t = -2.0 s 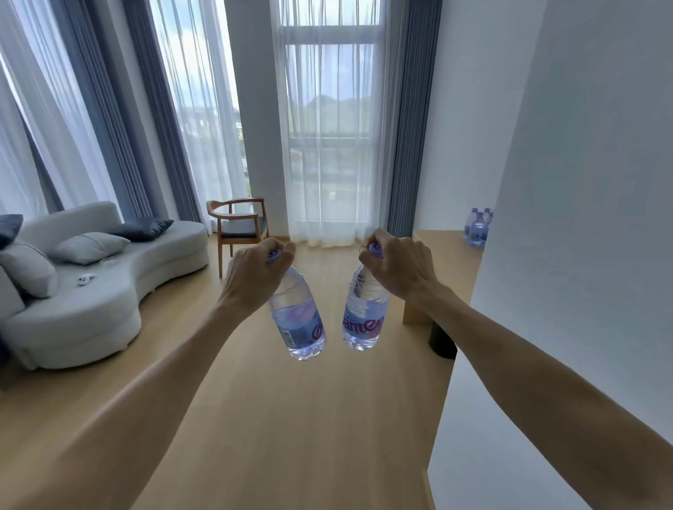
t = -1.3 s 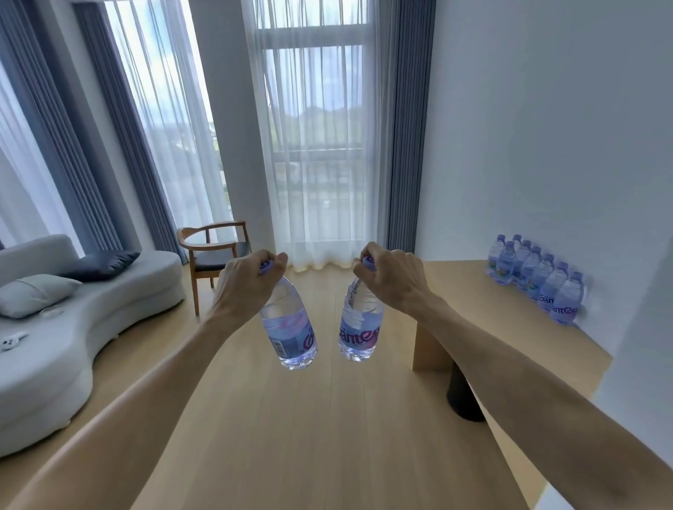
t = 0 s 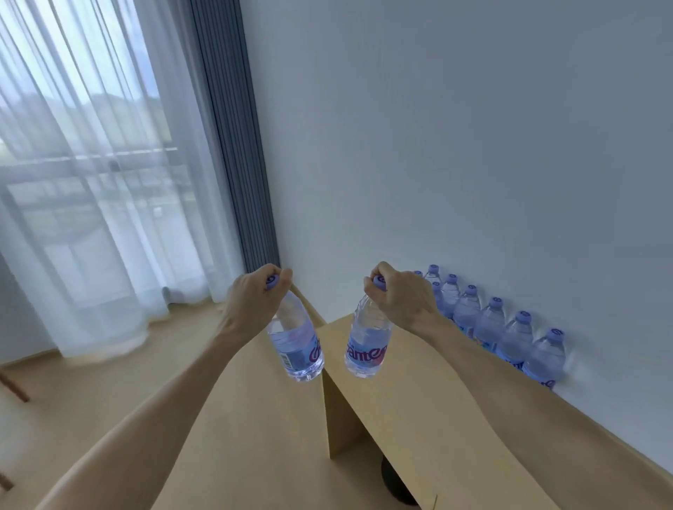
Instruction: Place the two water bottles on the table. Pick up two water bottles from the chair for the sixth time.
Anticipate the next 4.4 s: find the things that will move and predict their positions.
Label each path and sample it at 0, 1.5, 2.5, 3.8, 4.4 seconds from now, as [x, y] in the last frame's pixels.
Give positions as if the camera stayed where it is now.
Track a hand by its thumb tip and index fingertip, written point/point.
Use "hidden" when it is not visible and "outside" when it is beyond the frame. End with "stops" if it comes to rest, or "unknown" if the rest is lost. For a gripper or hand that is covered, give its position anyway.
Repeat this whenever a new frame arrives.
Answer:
clear water bottle with blue cap: [294, 334] [443, 310] [449, 315] hidden hidden
clear water bottle with blue cap: [369, 332] [472, 326] [468, 322] hidden hidden
left hand: [285, 271]/[279, 293] [460, 299]/[455, 301] [457, 309]/[462, 301] [641, 267]/[646, 268] unknown
right hand: [370, 278]/[378, 285] [479, 309]/[488, 313] [472, 317]/[482, 313] [656, 391]/outside unknown

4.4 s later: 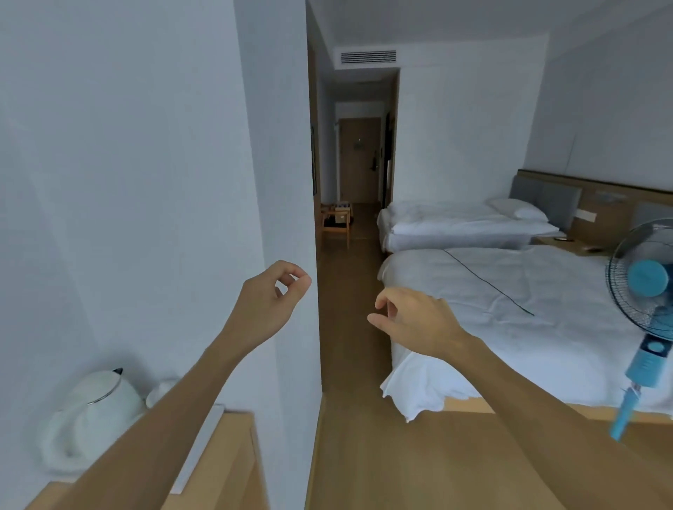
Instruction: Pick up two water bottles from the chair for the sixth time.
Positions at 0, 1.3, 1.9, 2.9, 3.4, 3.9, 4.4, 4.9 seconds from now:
left hand: [306, 276]/[306, 276] [364, 200]/[364, 200] [359, 189]/[359, 188] [362, 179]/[362, 178] [358, 177]/[358, 176] [353, 174]/[353, 173] stops
right hand: [368, 313]/[378, 308] [381, 223]/[384, 222] [372, 206]/[374, 205] [372, 189]/[374, 188] [369, 186]/[370, 186] [363, 182]/[364, 181] stops

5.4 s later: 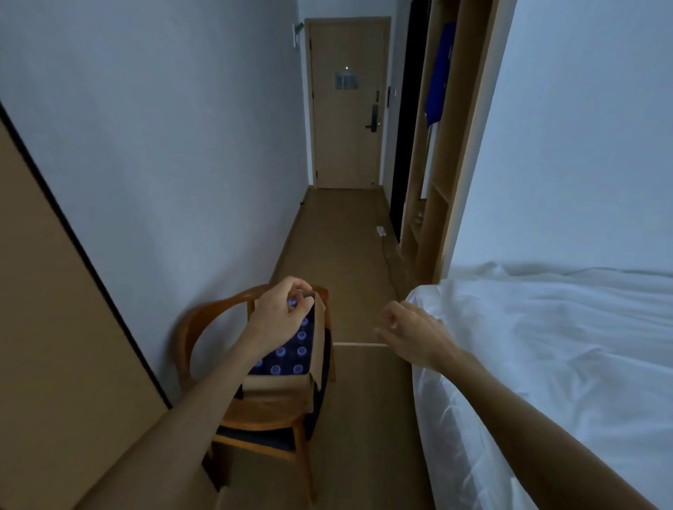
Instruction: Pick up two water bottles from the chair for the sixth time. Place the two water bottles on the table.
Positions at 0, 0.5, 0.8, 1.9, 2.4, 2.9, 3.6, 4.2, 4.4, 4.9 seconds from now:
clear water bottle with blue cap: hidden hidden [293, 307] [293, 307] [293, 307] [287, 306] [270, 271] [236, 252] [237, 277] outside
clear water bottle with blue cap: hidden hidden [322, 275] hidden [302, 294] [300, 288] [292, 264] [236, 242] [214, 263] outside
left hand: [314, 297]/[313, 291] [320, 256]/[319, 255] [302, 258]/[300, 257] [275, 280]/[276, 280] [287, 296]/[288, 294] [293, 299]/[286, 299] [261, 259]/[257, 263] [211, 220]/[213, 229] [202, 235]/[214, 250] unknown
right hand: [372, 328]/[380, 319] [355, 269]/[356, 269] [337, 270]/[338, 271] [307, 311]/[299, 311] [301, 297]/[301, 294] [299, 288]/[300, 287] [282, 253]/[284, 254] [222, 203]/[225, 208] [195, 212]/[204, 216] [48, 453]/[65, 448]

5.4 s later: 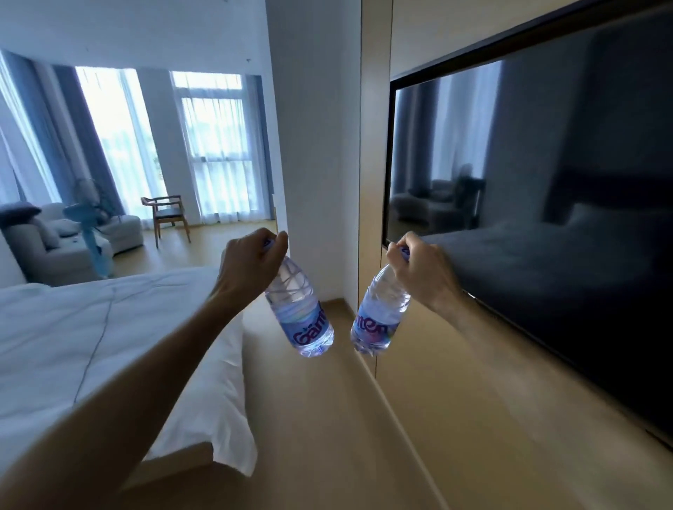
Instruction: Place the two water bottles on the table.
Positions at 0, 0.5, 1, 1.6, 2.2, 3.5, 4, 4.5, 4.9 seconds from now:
clear water bottle with blue cap: [299, 307] [279, 244] [260, 219] [252, 206] [240, 195] [232, 181] [227, 180] [224, 175] [227, 172]
clear water bottle with blue cap: [382, 308] [332, 246] [299, 219] [281, 206] [264, 195] [248, 181] [241, 180] [238, 175] [240, 173]
left hand: [282, 233]/[276, 252] [265, 193]/[262, 207] [248, 183]/[246, 192] [245, 180]/[244, 187] [233, 174]/[233, 179] [227, 167]/[227, 171] [224, 167]/[223, 171] [221, 163]/[220, 167] [224, 161]/[224, 164]
right hand: [392, 245]/[400, 256] [335, 204]/[339, 213] [300, 191]/[303, 196] [280, 183]/[282, 187] [262, 176]/[264, 180] [246, 170]/[248, 172] [239, 170]/[241, 172] [237, 166]/[239, 168] [239, 164]/[240, 166]

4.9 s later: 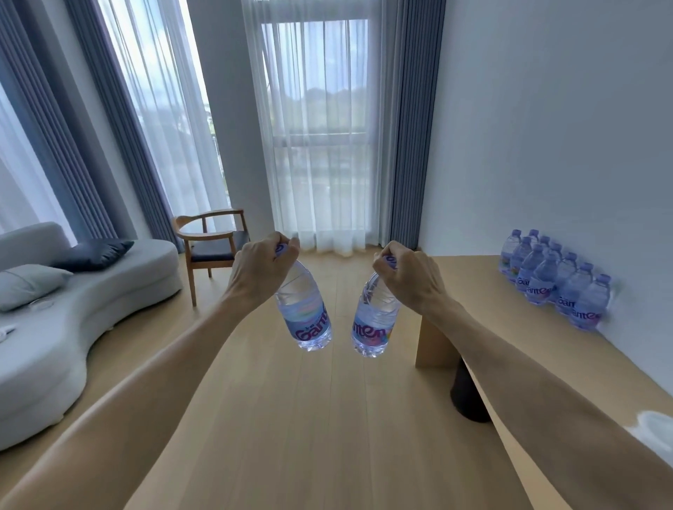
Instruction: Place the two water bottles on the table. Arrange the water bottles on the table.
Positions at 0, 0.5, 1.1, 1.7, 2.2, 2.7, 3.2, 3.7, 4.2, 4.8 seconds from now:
clear water bottle with blue cap: [302, 305] [358, 250] [425, 223] [498, 239] [537, 264] [547, 277] stops
clear water bottle with blue cap: [376, 312] [405, 260] [458, 240] [526, 256] [561, 280] [564, 289] stops
left hand: [293, 238]/[287, 257] [353, 201]/[348, 216] [429, 190]/[422, 199] [505, 215]/[494, 216] [554, 249]/[545, 250] [566, 270]/[566, 271] [561, 273]/[569, 272] [563, 256]/[570, 256] [531, 228]/[534, 228] [529, 235]/[542, 234]
right hand: [378, 257]/[383, 264] [410, 219]/[415, 227] [471, 214]/[473, 220] [546, 233]/[547, 242] [583, 264]/[581, 267] [574, 277]/[579, 280] [565, 281]/[577, 283] [570, 262]/[590, 274] [556, 243]/[559, 244] [540, 241]/[548, 239]

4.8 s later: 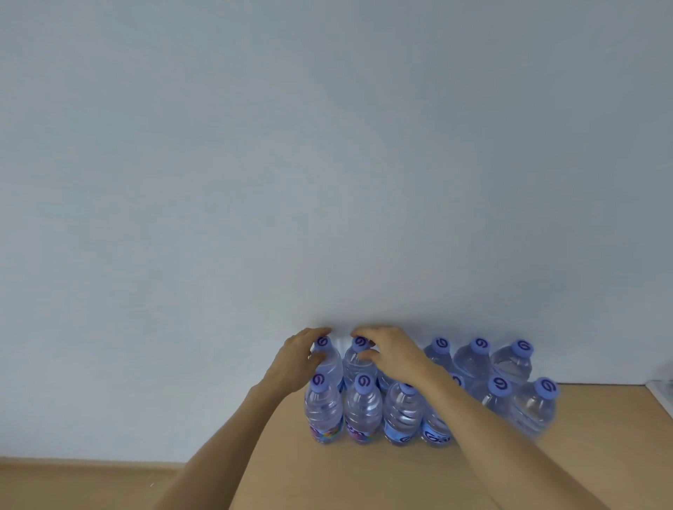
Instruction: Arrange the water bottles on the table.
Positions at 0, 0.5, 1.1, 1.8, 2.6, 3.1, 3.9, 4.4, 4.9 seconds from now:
left hand: [320, 350]/[328, 329] [333, 352]/[322, 334] [332, 356]/[323, 340] [323, 355]/[326, 340] [369, 354]/[365, 332] [367, 351]/[365, 329] [366, 351]/[363, 331] [371, 354]/[368, 329] [402, 351]/[401, 335]
right hand: [360, 351]/[354, 332] [358, 353]/[354, 335] [352, 354]/[361, 339] [353, 352]/[359, 340] [404, 360]/[399, 332] [392, 354]/[394, 333] [394, 357]/[390, 334] [404, 362]/[399, 328] [435, 354]/[433, 335]

